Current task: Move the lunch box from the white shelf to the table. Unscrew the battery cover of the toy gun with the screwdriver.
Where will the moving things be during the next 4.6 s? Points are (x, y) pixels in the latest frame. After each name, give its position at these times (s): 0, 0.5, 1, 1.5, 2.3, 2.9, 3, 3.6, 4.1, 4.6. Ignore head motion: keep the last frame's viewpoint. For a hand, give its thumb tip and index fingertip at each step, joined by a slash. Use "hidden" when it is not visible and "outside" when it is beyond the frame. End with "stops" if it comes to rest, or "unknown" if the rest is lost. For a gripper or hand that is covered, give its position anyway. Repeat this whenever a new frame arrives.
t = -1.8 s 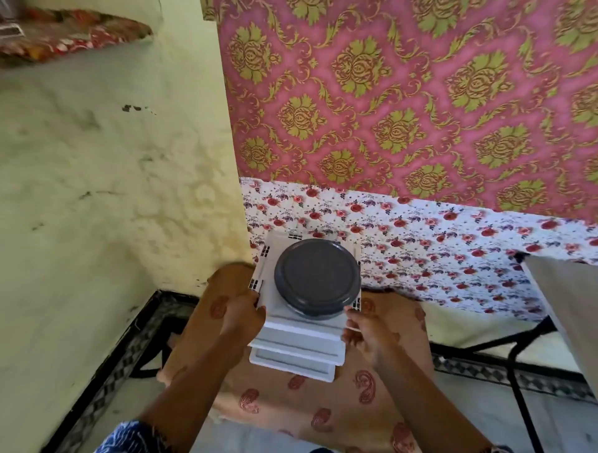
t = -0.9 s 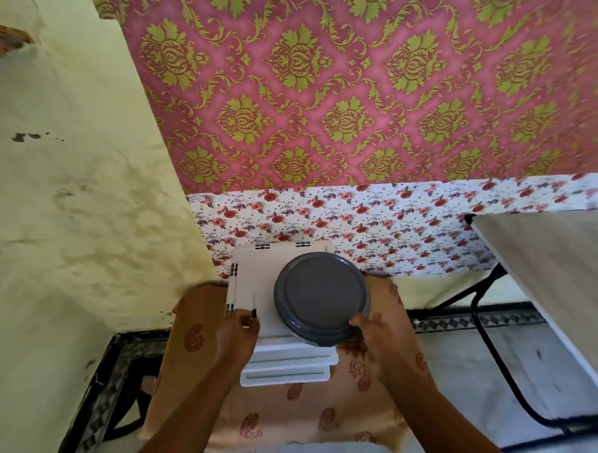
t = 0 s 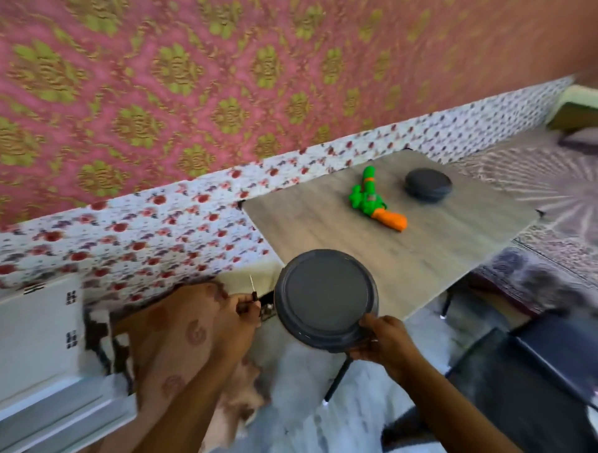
large round grey lunch box: (326, 299) (379, 258) (409, 224) (448, 214) (447, 195) (442, 188) stops
small black-handled screwdriver: (254, 294) (315, 252) (345, 219) (388, 197) (429, 194) (405, 196) (401, 195) (385, 200) (403, 199) (404, 198)
left hand: (260, 301)/(258, 304) (317, 258)/(318, 258) (348, 224)/(347, 222) (392, 202)/(390, 200) (433, 199)/(437, 198) (407, 198)/(408, 195) (400, 197)/(404, 192) (387, 199)/(385, 198) (404, 200)/(403, 198) (413, 202)/(402, 198)
right hand: (359, 320)/(361, 323) (408, 276)/(406, 282) (435, 237)/(433, 243) (477, 217)/(474, 222) (475, 192)/(473, 196) (439, 180)/(439, 181) (423, 186)/(425, 192) (395, 195)/(396, 207) (404, 196)/(399, 211) (404, 193)/(407, 201)

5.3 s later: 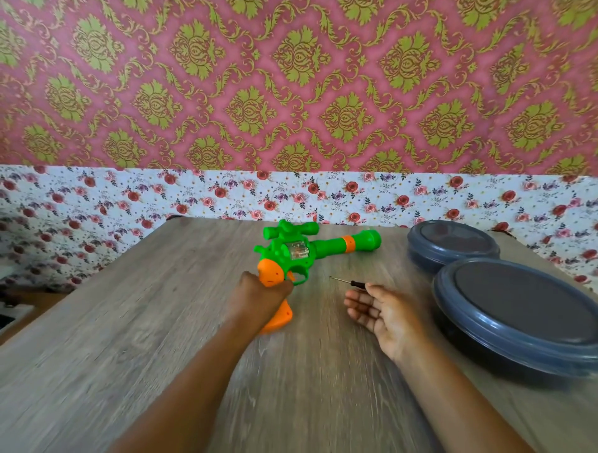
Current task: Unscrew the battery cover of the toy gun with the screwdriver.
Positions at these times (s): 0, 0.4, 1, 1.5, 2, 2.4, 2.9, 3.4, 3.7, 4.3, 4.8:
small black-handled screwdriver: (353, 283) (320, 279) (299, 303) (305, 303) (303, 300) (299, 301) (299, 299) (302, 301) stops
green and orange toy gun: (294, 252) (296, 247) (304, 248) (308, 248) (305, 248) (301, 248) (304, 249) (304, 250) (301, 249) (298, 248) (303, 248)
left hand: (293, 282)/(274, 291) (260, 257)/(286, 265) (257, 255)/(287, 256) (266, 255)/(292, 259) (266, 263)/(287, 264) (264, 262)/(285, 257) (271, 269)/(287, 263) (271, 268)/(288, 262) stops
right hand: (365, 284)/(353, 284) (334, 277)/(322, 275) (302, 296)/(302, 297) (305, 288)/(317, 311) (290, 296)/(296, 299) (299, 294)/(312, 313) (282, 303)/(291, 292) (301, 294)/(304, 300) (305, 285)/(317, 292) (301, 297)/(298, 298) (298, 292)/(310, 307)

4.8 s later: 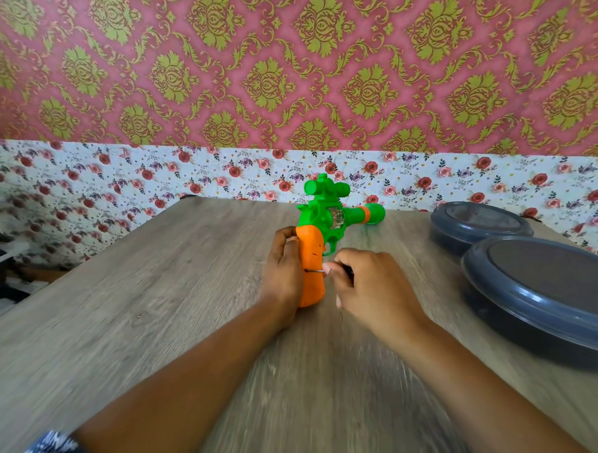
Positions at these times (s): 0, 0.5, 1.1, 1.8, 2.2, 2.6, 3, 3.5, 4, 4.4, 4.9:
left hand: (292, 235)/(306, 229) (292, 236)/(306, 233) (288, 236)/(305, 235) (281, 225)/(303, 224) (280, 225)/(306, 226) (282, 226)/(303, 228) (291, 239)/(304, 233) stops
right hand: (321, 260)/(333, 277) (318, 257)/(325, 266) (315, 265)/(323, 267) (319, 256)/(331, 261) (319, 265)/(332, 268) (319, 260)/(327, 268) (323, 267)/(328, 268) (329, 252)/(338, 260) (318, 264)/(324, 263) (322, 260)/(334, 269) (320, 260)/(326, 263)

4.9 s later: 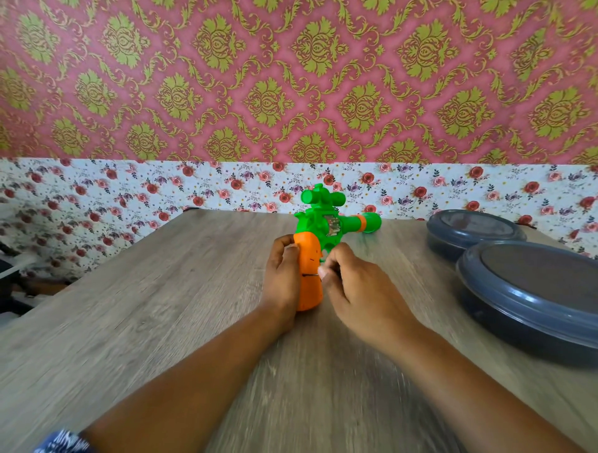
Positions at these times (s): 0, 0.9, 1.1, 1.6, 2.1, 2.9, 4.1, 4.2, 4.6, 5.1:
right hand: (317, 263)/(323, 266) (323, 258)/(331, 253) (317, 261)/(329, 252) (314, 277)/(318, 278) (320, 263)/(329, 266) (318, 268)/(327, 274) (325, 298)/(325, 286) (318, 279)/(322, 277) (318, 261)/(325, 264) (315, 271)/(322, 273)

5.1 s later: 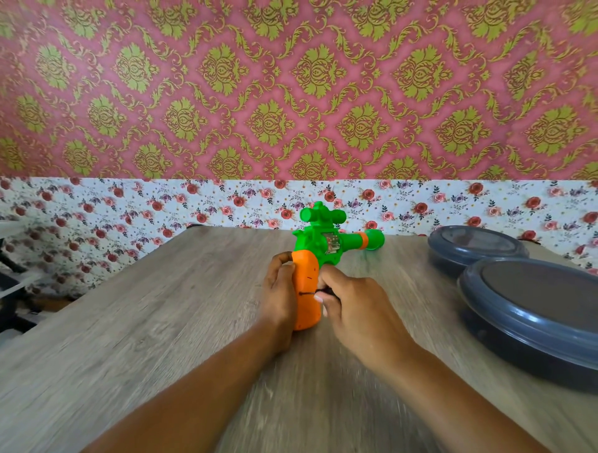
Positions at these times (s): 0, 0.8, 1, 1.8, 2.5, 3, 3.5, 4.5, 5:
right hand: (313, 289)/(320, 291) (317, 279)/(327, 290) (319, 283)/(328, 289) (325, 296)/(313, 292) (312, 284)/(317, 269) (299, 283)/(317, 274) (315, 282)/(318, 278) (308, 283)/(311, 275) (313, 277)/(323, 276)

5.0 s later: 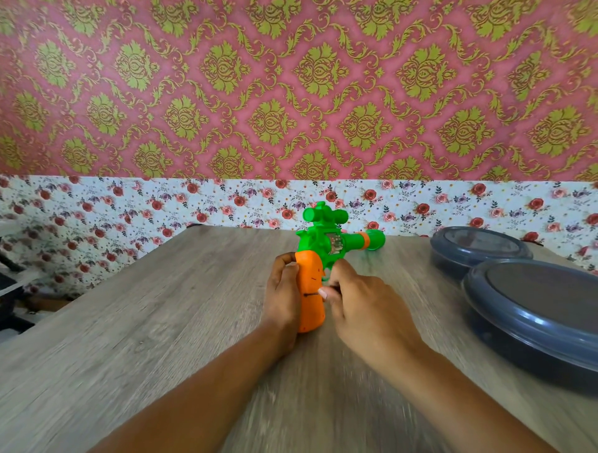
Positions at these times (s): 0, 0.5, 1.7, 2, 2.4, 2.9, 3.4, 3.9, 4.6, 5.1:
right hand: (317, 278)/(326, 277) (322, 277)/(336, 272) (325, 288)/(325, 287) (321, 274)/(335, 282) (315, 287)/(319, 289) (317, 283)/(324, 287) (316, 279)/(336, 294) (336, 313)/(334, 296) (319, 299)/(318, 301) (318, 294)/(323, 302)

